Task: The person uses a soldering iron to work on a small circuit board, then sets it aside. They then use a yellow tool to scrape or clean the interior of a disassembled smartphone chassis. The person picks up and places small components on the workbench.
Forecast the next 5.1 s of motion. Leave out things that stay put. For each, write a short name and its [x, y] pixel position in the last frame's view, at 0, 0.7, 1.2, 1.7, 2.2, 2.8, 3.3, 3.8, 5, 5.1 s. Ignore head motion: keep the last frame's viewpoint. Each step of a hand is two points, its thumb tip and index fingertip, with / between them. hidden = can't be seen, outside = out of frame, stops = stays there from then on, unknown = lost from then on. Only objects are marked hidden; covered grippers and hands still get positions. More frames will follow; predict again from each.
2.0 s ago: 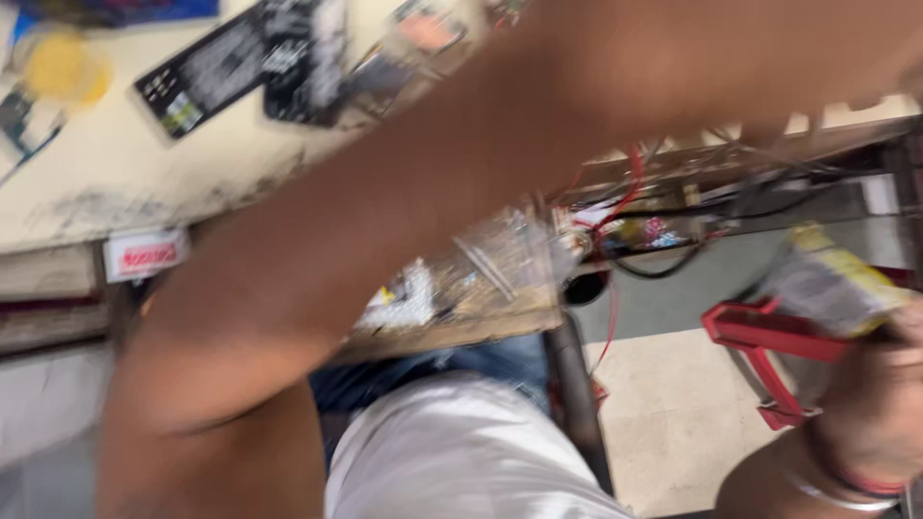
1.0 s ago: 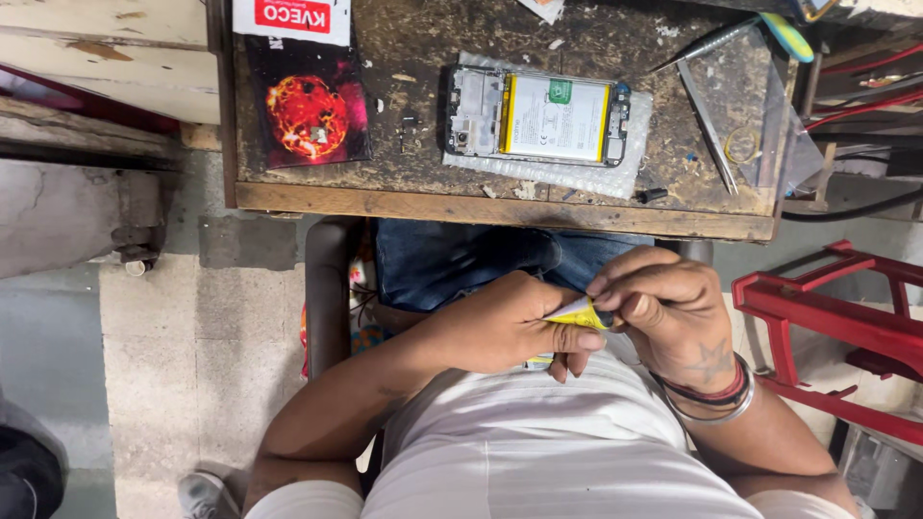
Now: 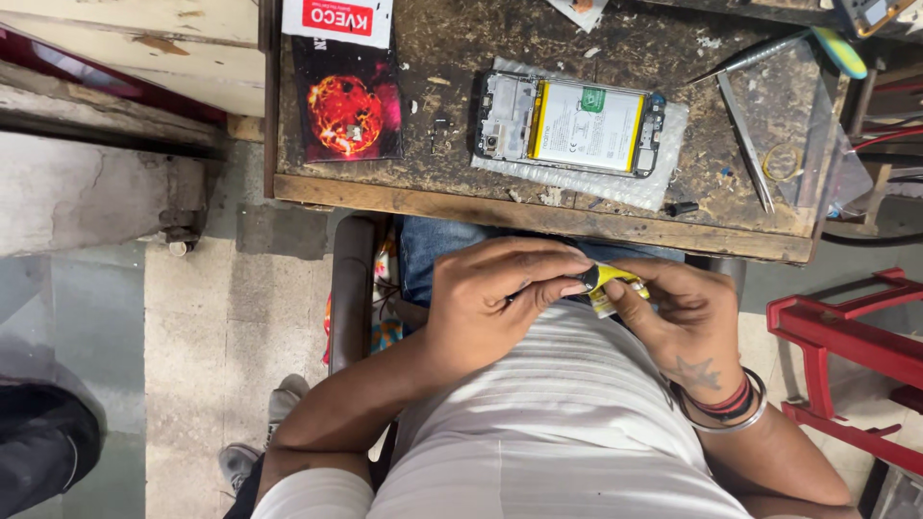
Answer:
yellow glue tube: [611, 284] [607, 312] [614, 301] [669, 283] [609, 286] [619, 263] [627, 262] [675, 176] [616, 154] [616, 155]
left hand: [577, 283]/[579, 259] [539, 320]/[522, 306] [549, 310]/[535, 301] [512, 298]/[507, 289] [595, 317]/[593, 263] [598, 292]/[592, 229] [609, 267]/[599, 216] [516, 194]/[509, 78] [531, 188]/[540, 50] [533, 188]/[538, 49]
right hand: [612, 289]/[612, 270] [633, 354]/[619, 297] [616, 324]/[624, 282] [663, 285]/[679, 267] [612, 288]/[620, 272] [636, 267]/[629, 242] [635, 283]/[636, 247] [651, 178]/[668, 152] [634, 142]/[610, 132] [641, 142]/[610, 130]

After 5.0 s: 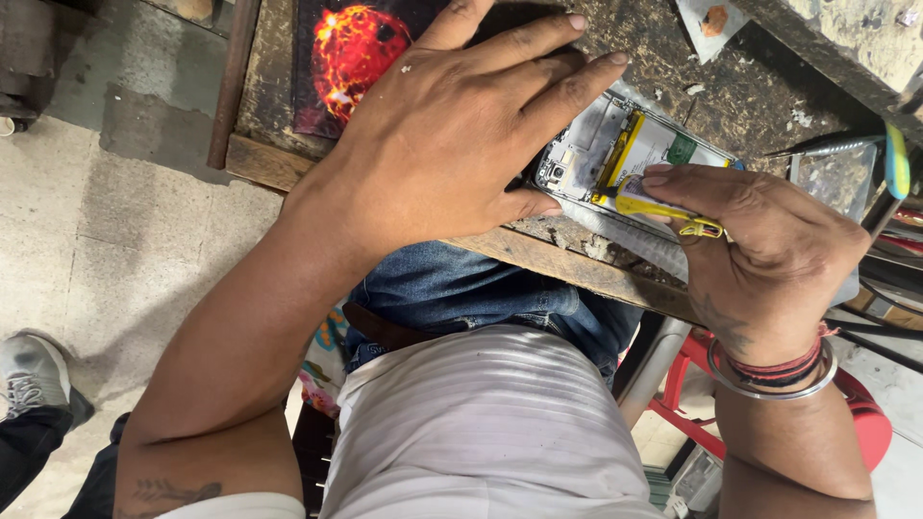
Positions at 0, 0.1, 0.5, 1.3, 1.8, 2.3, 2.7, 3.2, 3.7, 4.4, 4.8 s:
right hand: [678, 199]/[664, 186] [685, 202]/[664, 183] [686, 202]/[662, 185] [689, 204]/[661, 182] [686, 206]/[661, 185] [694, 212]/[659, 184] [700, 217]/[659, 180] [704, 216]/[663, 178] [701, 223]/[663, 182] [696, 208]/[660, 181] [701, 223]/[662, 176]

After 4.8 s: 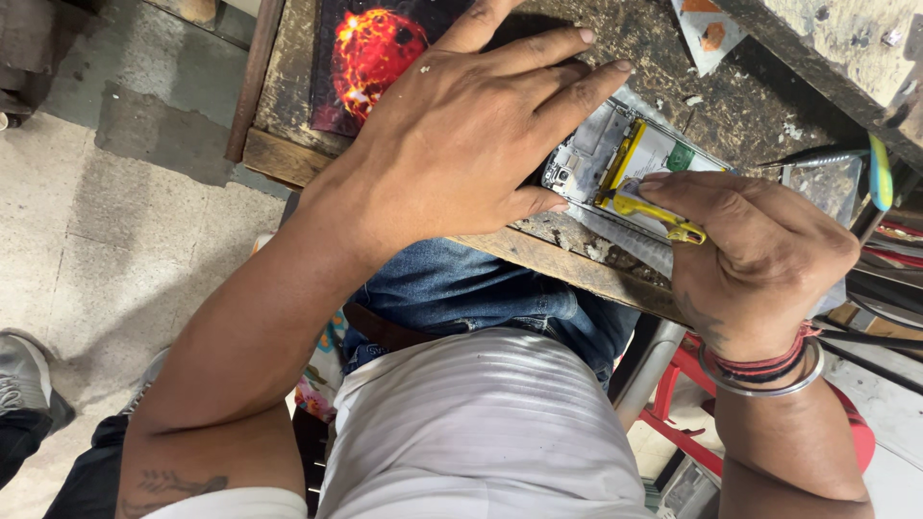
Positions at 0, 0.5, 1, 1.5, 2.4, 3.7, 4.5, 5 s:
yellow glue tube: [650, 211] [714, 190] [695, 197] [656, 240] [635, 293] stops
left hand: [552, 198]/[617, 64] [556, 201]/[612, 101] [521, 154]/[559, 138] [571, 259]/[579, 237] [572, 281]/[589, 272] [595, 307]/[615, 290] [580, 288]/[582, 281] [574, 284]/[577, 278]
right hand: [697, 229]/[662, 182] [685, 189]/[699, 172] [703, 205]/[692, 189] [659, 248]/[647, 229] [616, 285]/[623, 263] [620, 277]/[607, 260] [609, 289]/[615, 270] [611, 289]/[618, 267]

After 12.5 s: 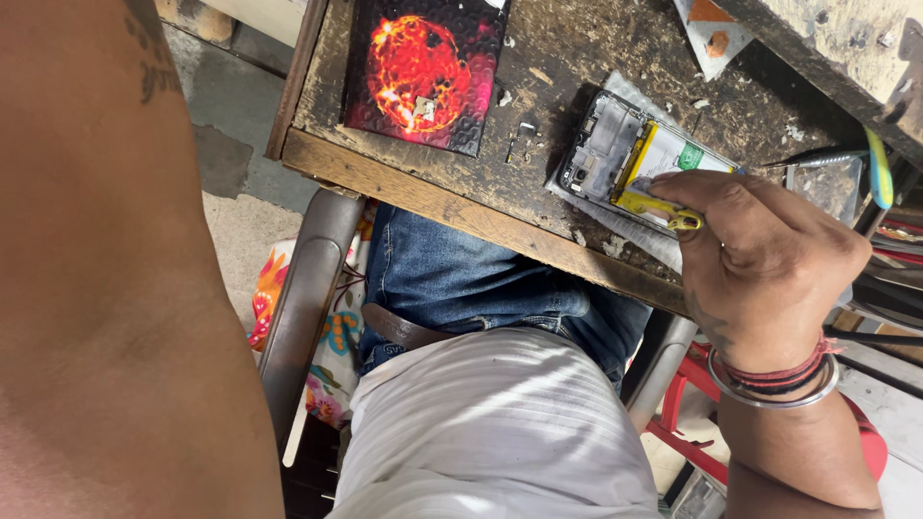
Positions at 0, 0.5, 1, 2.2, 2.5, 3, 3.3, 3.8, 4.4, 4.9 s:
yellow glue tube: [656, 208] [719, 215] [711, 274] [748, 248] [757, 230] stops
right hand: [709, 220]/[666, 185] [696, 216]/[712, 198] [707, 275]/[702, 240] [727, 236]/[763, 214] [737, 266]/[768, 245] [797, 440]/[816, 305] [706, 426]/[745, 323] [691, 320]/[700, 278] [641, 304]/[652, 280] [625, 299]/[637, 277]

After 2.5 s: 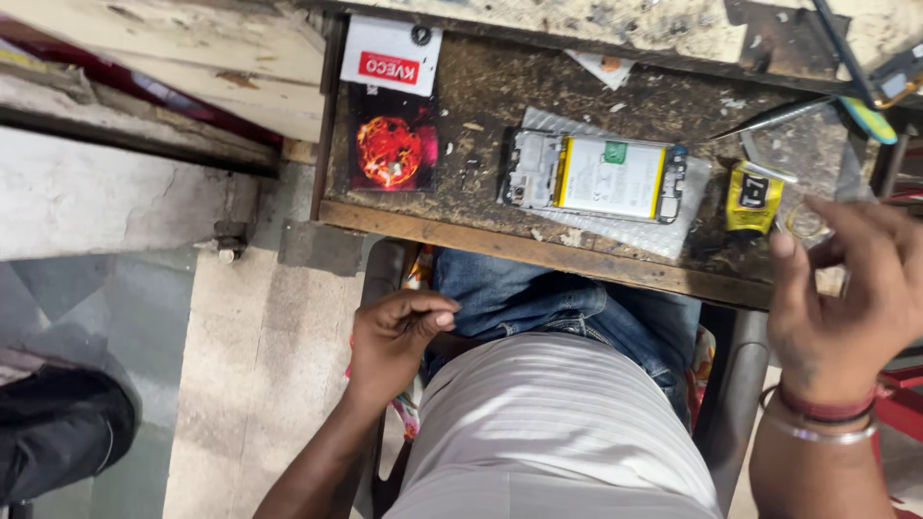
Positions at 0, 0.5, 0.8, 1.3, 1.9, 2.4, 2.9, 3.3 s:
left hand: [452, 311]/[455, 304] [653, 475]/[693, 356] [643, 473]/[678, 347] [469, 211]/[460, 194] [463, 199]/[452, 205] [453, 193]/[444, 204] [463, 192]/[451, 186] [456, 190]/[443, 195]
right hand: [770, 243]/[802, 214] [789, 390]/[788, 251] [698, 390]/[720, 282] [700, 298]/[714, 258] [659, 294]/[671, 271] [647, 294]/[658, 271] stops

